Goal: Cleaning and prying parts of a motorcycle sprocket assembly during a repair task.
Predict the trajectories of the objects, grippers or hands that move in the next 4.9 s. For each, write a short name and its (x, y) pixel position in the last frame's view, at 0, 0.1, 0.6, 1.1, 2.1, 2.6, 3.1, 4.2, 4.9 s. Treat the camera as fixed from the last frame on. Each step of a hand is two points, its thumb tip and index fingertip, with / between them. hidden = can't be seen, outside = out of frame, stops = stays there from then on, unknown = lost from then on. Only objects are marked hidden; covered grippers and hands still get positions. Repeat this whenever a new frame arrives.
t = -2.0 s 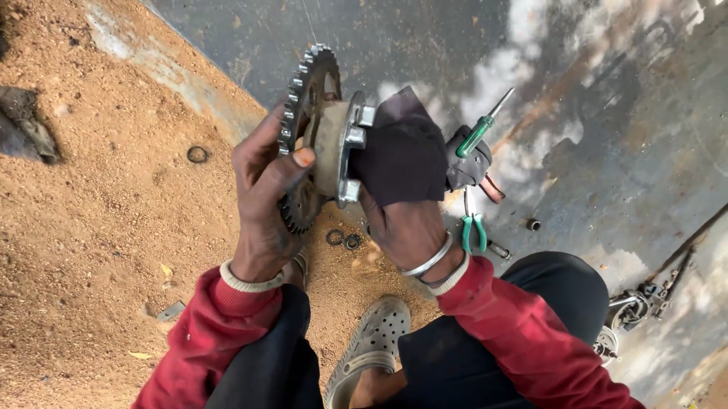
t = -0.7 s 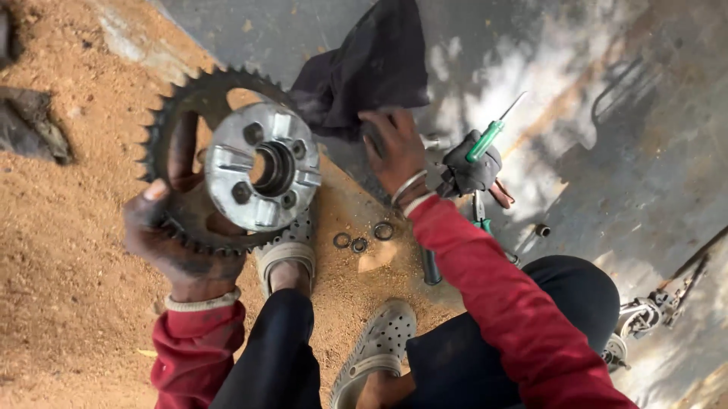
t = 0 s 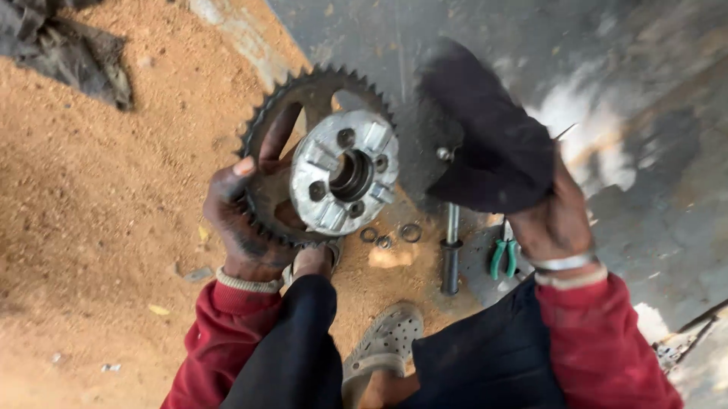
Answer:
toothed sprocket with metal hub: (321, 159) (322, 159) (345, 156) (349, 173) (356, 161) (354, 157) (362, 157) (364, 152) (365, 159)
dark cleaning cloth: (489, 134) (493, 176) (419, 169) (422, 175) (396, 119) (487, 162) (412, 153) (426, 155) (438, 160)
left hand: (239, 162)/(297, 107) (243, 162)/(301, 105) (290, 186)/(333, 122) (289, 173)/(337, 124) (341, 169)/(357, 127) (307, 157)/(343, 121) (343, 174)/(364, 121) (342, 189)/(355, 110) (342, 198)/(357, 115)
right hand: (553, 146)/(518, 129) (533, 179)/(509, 156) (378, 242)/(369, 184) (379, 238)/(385, 210) (380, 217)/(382, 184) (536, 173)/(512, 142) (400, 212)/(398, 197) (391, 217)/(395, 196) (404, 222)/(418, 203)

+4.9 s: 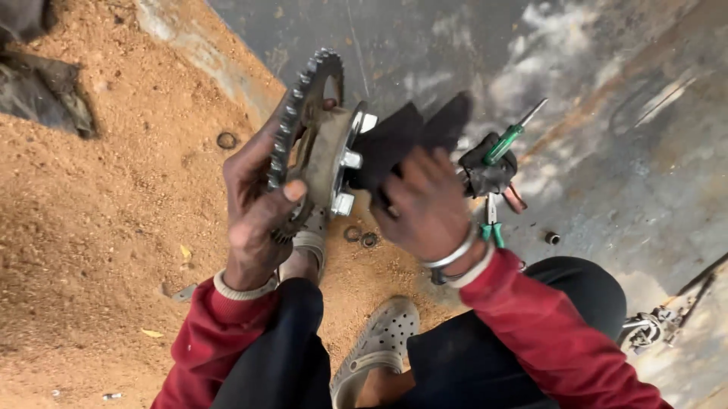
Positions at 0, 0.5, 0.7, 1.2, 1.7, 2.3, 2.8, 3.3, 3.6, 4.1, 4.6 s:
toothed sprocket with metal hub: (320, 145) (317, 132) (313, 133) (304, 140) (321, 143) (305, 139) (303, 127) (331, 146) (337, 152) (340, 139) (358, 170)
dark cleaning cloth: (404, 139) (381, 213) (383, 180) (361, 185) (384, 160) (405, 139) (432, 210) (414, 150) (381, 213) (373, 218) (393, 250)
left hand: (297, 190)/(307, 99) (277, 185)/(291, 109) (273, 185)/(287, 106) (257, 167)/(294, 93) (299, 177)/(318, 96) (274, 176)/(296, 94) (255, 188)/(282, 107) (297, 185)/(327, 96) (318, 201)/(325, 105) (322, 192)/(322, 125) (333, 201)/(352, 132)
right hand: (376, 206)/(386, 185) (414, 211)/(394, 157) (388, 224)/(374, 164) (370, 233)/(364, 206) (363, 212)/(368, 178) (370, 199)/(371, 174) (487, 194)/(445, 148) (397, 202)/(399, 183) (383, 228)/(380, 200) (393, 225)/(371, 195) (379, 234)/(358, 201)

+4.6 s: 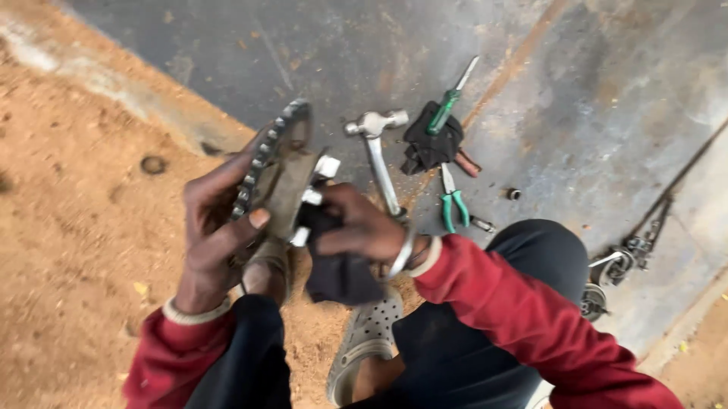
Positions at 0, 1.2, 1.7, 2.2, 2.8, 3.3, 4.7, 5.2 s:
toothed sprocket with metal hub: (280, 185) (334, 150) (325, 152) (346, 224) (335, 178) (256, 147) (268, 138) (282, 155)
dark cleaning cloth: (338, 259) (350, 265) (319, 254) (349, 290) (384, 264) (335, 194) (338, 161) (329, 179)
left hand: (256, 223)/(268, 146) (271, 226)/(268, 125) (277, 181)/(243, 105) (191, 126)/(285, 90) (251, 170)/(262, 139) (255, 170)/(247, 127) (278, 165)/(267, 118) (262, 196)/(283, 133)
right hand: (319, 246)/(294, 214) (380, 217)/(344, 214) (336, 244)/(324, 202) (350, 274)/(330, 239) (394, 238)/(381, 211) (373, 217)/(355, 201) (340, 203)/(337, 148) (308, 213)/(300, 191)

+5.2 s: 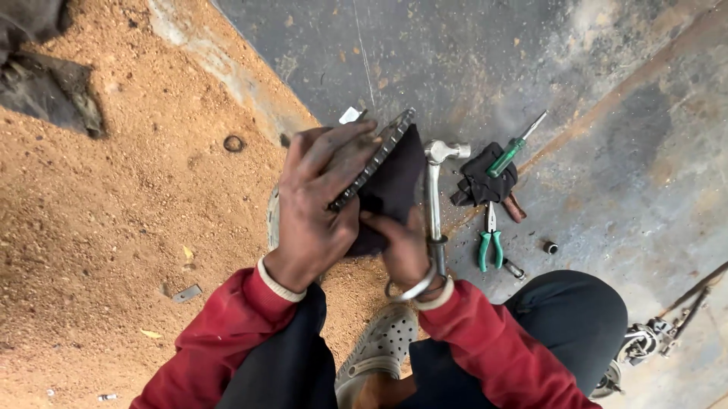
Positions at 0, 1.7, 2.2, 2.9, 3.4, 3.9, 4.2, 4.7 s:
toothed sprocket with metal hub: (366, 159) (411, 129) (418, 168) (413, 164) (406, 146) (403, 168) (419, 161) (412, 165)
dark cleaning cloth: (389, 191) hidden (406, 189) (413, 204) (419, 217) (413, 219) (415, 216) (409, 212)
left hand: (339, 193)/(373, 139) (397, 154)/(396, 116) (401, 193)/(404, 161) (398, 189)/(409, 152) (386, 175)/(388, 125) (399, 193)/(413, 156) (408, 188)/(417, 154) (390, 192)/(418, 150)

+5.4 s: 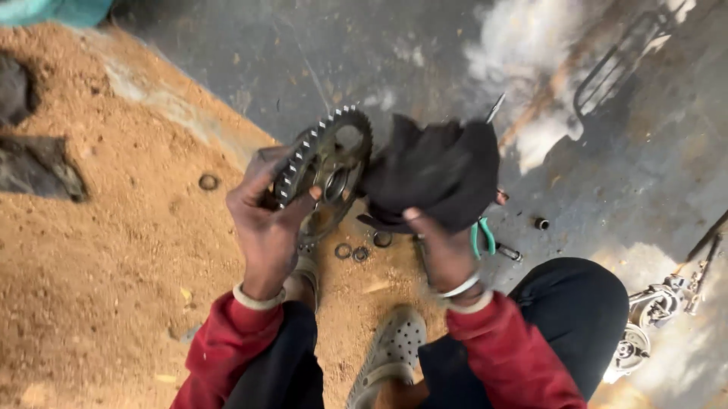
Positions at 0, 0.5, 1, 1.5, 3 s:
toothed sprocket with metal hub: (322, 173) (342, 173) (373, 163) (398, 176) (552, 182)
dark cleaning cloth: (432, 174) (374, 196) (368, 219) (413, 208) (616, 272)
left hand: (317, 192)/(307, 152) (334, 197)/(345, 164) (369, 186)/(367, 151) (386, 197)/(409, 163) (536, 173)/(569, 152)
right hand: (410, 213)/(418, 179) (355, 223)/(351, 204) (375, 227)/(366, 205) (384, 231)/(386, 198) (659, 336)/(666, 318)

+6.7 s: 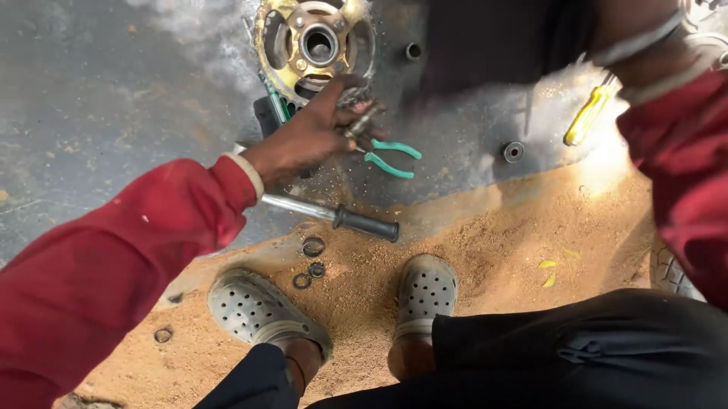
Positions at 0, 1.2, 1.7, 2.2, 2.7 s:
dark cleaning cloth: (500, 43) (411, 66) (359, 11) outside (381, 7)
cylindrical metal spacer sleeve: (361, 122) hidden hidden outside hidden
left hand: (352, 145)/(366, 98) (369, 15)/outside (338, 42)/outside outside (386, 15)/outside
right hand: (515, 32)/(520, 18) (410, 47)/(416, 32) (419, 9)/(411, 3) outside (402, 6)/outside

